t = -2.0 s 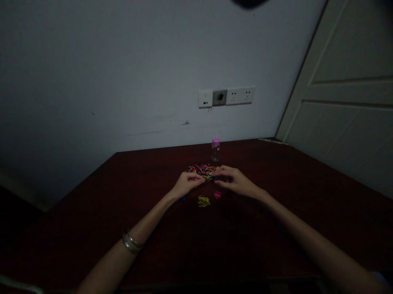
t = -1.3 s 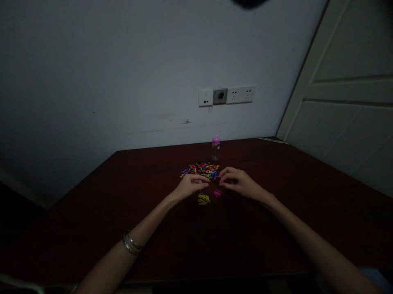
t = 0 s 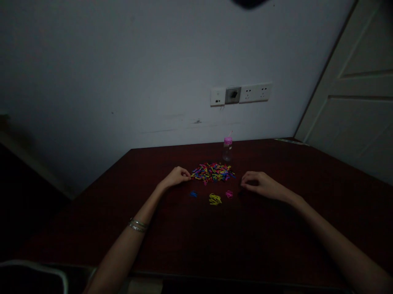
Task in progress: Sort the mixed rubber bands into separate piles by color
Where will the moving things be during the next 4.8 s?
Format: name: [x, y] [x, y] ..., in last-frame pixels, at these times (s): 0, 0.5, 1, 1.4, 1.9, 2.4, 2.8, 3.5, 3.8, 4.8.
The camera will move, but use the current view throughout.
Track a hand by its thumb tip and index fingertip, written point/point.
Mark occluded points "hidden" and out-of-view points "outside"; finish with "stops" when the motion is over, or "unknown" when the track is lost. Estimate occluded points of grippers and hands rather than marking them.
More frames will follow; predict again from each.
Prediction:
black rubber band: hidden hidden [202, 181] [221, 190] [225, 190] [238, 190] [238, 190] hidden hidden hidden
red rubber band: hidden hidden hidden hidden hidden hidden hidden [193, 179] [193, 179] [224, 190]
left hand: [190, 179]/[191, 179] [189, 180]/[191, 181] [199, 181]/[200, 182] [218, 190]/[219, 192] [221, 191]/[221, 190] [194, 168]/[195, 169] [192, 168]/[192, 169] [193, 178]/[191, 179] [193, 178]/[192, 179] [219, 191]/[220, 194]
right hand: [243, 186]/[243, 188] [242, 185]/[242, 188] [240, 185]/[238, 186] [231, 192]/[225, 186] [232, 190]/[230, 191] [241, 190]/[241, 192] [241, 188]/[241, 192] [242, 184]/[240, 186] [242, 184]/[240, 186] [229, 190]/[225, 187]

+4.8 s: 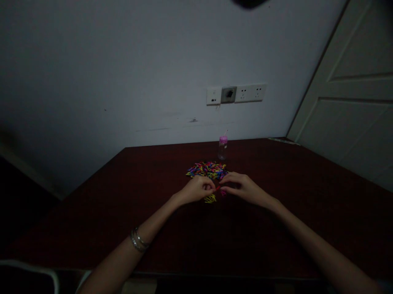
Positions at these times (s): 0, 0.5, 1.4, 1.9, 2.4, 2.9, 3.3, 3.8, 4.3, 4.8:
red rubber band: [218, 189] [225, 183] [243, 185] hidden hidden hidden hidden hidden hidden hidden
left hand: [213, 190]/[215, 193] [212, 187]/[213, 187] [189, 169]/[189, 170] [189, 170]/[188, 172] [192, 177]/[190, 178] [189, 176]/[190, 177] [187, 170]/[188, 170] [187, 169]/[188, 170] [190, 170]/[190, 170] [192, 170]/[192, 171]
right hand: [223, 189]/[219, 186] [231, 184]/[228, 184] [244, 183]/[244, 186] [245, 179]/[244, 181] [242, 181]/[240, 182] [242, 182]/[240, 183] [241, 182]/[240, 183] [232, 180]/[231, 182] [203, 169]/[196, 166] [199, 171]/[193, 170]

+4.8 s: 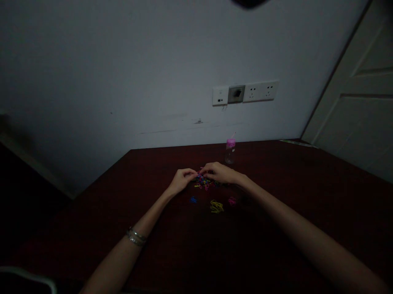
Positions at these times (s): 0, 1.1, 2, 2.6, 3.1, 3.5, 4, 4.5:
light pink rubber band: [200, 174] [206, 170] [203, 171] [218, 169] [231, 183] [231, 193] [232, 192] [235, 192]
left hand: [198, 175]/[198, 176] [197, 174]/[197, 176] [199, 173]/[198, 173] [193, 168]/[195, 171] [193, 170]/[196, 173] stops
right hand: [205, 176]/[199, 175] [211, 172]/[207, 171] [208, 173]/[206, 173] [221, 172]/[217, 172] [235, 186]/[233, 187] [237, 193]/[236, 195] [237, 193]/[236, 194] [240, 193]/[240, 194]

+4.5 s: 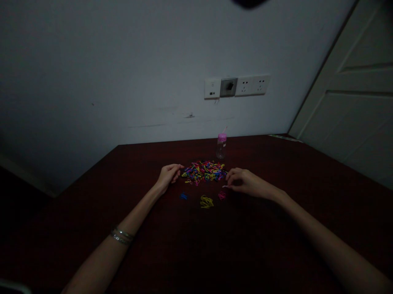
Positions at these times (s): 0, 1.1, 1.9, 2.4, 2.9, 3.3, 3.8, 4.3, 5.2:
yellow rubber band: [187, 182] [187, 182] [187, 182] [187, 182] [186, 183] [186, 180] [183, 175] [182, 176] [197, 177]
left hand: [181, 166]/[183, 168] [180, 166]/[183, 168] [180, 166]/[183, 168] [181, 175]/[182, 176] [185, 182]/[185, 183] [184, 180]/[185, 181] [179, 174]/[181, 175] [177, 176]/[178, 177] [194, 177]/[194, 178]
right hand: [230, 187]/[230, 189] [226, 192]/[225, 193] [230, 184]/[227, 186] [245, 169]/[242, 170] [243, 171]/[241, 172] [242, 172]/[240, 173] [242, 172]/[239, 173] [242, 172]/[240, 173] [225, 180]/[220, 177]

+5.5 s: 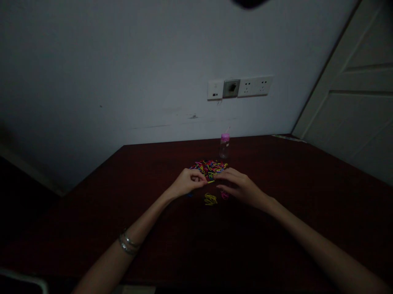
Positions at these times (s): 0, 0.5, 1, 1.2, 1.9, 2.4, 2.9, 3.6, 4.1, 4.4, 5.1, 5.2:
yellow rubber band: [210, 182] [213, 186] [213, 186] [215, 185] [210, 200] hidden hidden hidden hidden hidden hidden hidden
pink rubber band: hidden hidden hidden hidden hidden hidden hidden [191, 177] [207, 179] [214, 184] [223, 191] [224, 192]
left hand: [207, 183]/[207, 185] [209, 187]/[209, 189] [211, 187]/[210, 189] [206, 179]/[205, 178] [187, 167]/[188, 168] [187, 170]/[188, 171] [187, 179]/[188, 177] [187, 178]/[189, 179] [203, 179]/[204, 181] [210, 184]/[211, 187] [195, 168]/[195, 168] [190, 165]/[190, 166]
right hand: [221, 188]/[214, 179] [220, 188]/[213, 186] [220, 186]/[216, 188] [220, 186]/[218, 189] [214, 201]/[213, 204] [221, 189]/[218, 189] [235, 171]/[234, 173] [235, 172]/[234, 174] [226, 179]/[222, 176] [221, 189]/[216, 184] [228, 191]/[226, 192] [228, 192]/[226, 193]

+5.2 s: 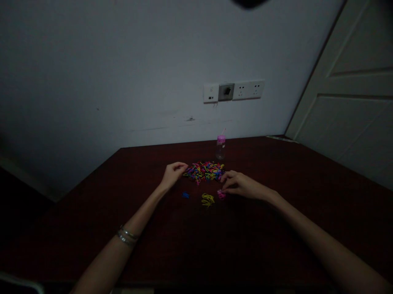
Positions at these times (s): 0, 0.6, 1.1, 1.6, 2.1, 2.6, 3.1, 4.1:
yellow rubber band: hidden [186, 175] [186, 175] [185, 175] [185, 175] [189, 169] [210, 184] [208, 196]
left hand: [188, 167]/[188, 167] [184, 168]/[184, 168] [182, 176]/[184, 175] [181, 176]/[183, 175] [181, 175]/[183, 175] [186, 170]/[188, 171] [207, 185]/[209, 186] [185, 169]/[187, 169]
right hand: [225, 192]/[223, 193] [235, 171]/[232, 171] [235, 171]/[233, 172] [235, 171]/[233, 173] [235, 172]/[233, 173] [232, 173]/[229, 174] [218, 187]/[213, 183] [213, 197]/[209, 197]

